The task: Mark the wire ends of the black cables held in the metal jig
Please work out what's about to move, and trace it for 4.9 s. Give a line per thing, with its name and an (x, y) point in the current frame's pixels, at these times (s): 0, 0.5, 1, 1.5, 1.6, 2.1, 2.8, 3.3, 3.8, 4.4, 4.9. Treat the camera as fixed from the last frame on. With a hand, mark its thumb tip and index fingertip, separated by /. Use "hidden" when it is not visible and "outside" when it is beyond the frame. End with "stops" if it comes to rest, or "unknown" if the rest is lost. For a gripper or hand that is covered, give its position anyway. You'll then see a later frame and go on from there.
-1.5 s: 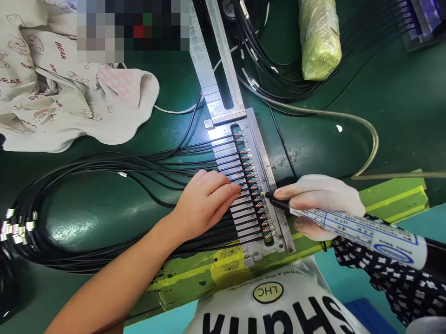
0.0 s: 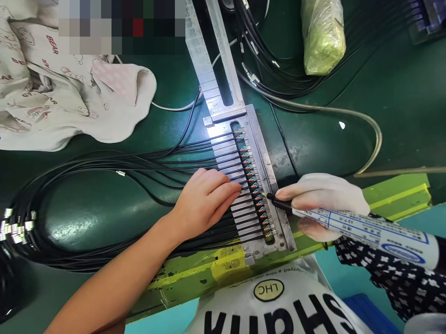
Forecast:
marker pen with white and blue label: (358, 228) (355, 225) (366, 238) (358, 240) (359, 242) (361, 243) (359, 238) (361, 248) (364, 251) (362, 247) (361, 243)
right hand: (294, 223)/(294, 212) (291, 222)/(291, 209) (304, 227)/(303, 218) (296, 233)/(294, 220) (296, 231)/(295, 221) (299, 230)/(297, 225) (294, 225)/(294, 217) (298, 238)/(298, 227) (301, 242)/(300, 232) (301, 236)/(298, 227) (302, 233)/(297, 225)

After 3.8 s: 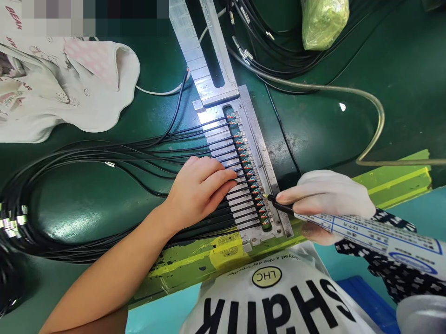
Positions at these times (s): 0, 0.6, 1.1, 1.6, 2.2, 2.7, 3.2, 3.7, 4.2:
marker pen with white and blue label: (362, 233) (361, 228) (359, 225) (361, 230) (365, 233) (366, 243) (368, 246) (368, 245) (364, 242)
right hand: (296, 226)/(295, 217) (296, 220)/(293, 212) (298, 217)/(293, 210) (297, 226)/(293, 212) (301, 227)/(296, 217) (298, 233)/(295, 221) (306, 234)/(302, 230) (302, 234)/(298, 223) (299, 237)/(298, 221)

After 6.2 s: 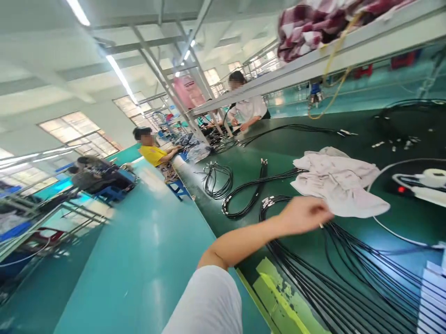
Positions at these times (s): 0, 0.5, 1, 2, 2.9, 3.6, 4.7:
left hand: (329, 216)/(326, 215) (231, 167)/(227, 167) (393, 327)/(394, 328) outside outside outside outside

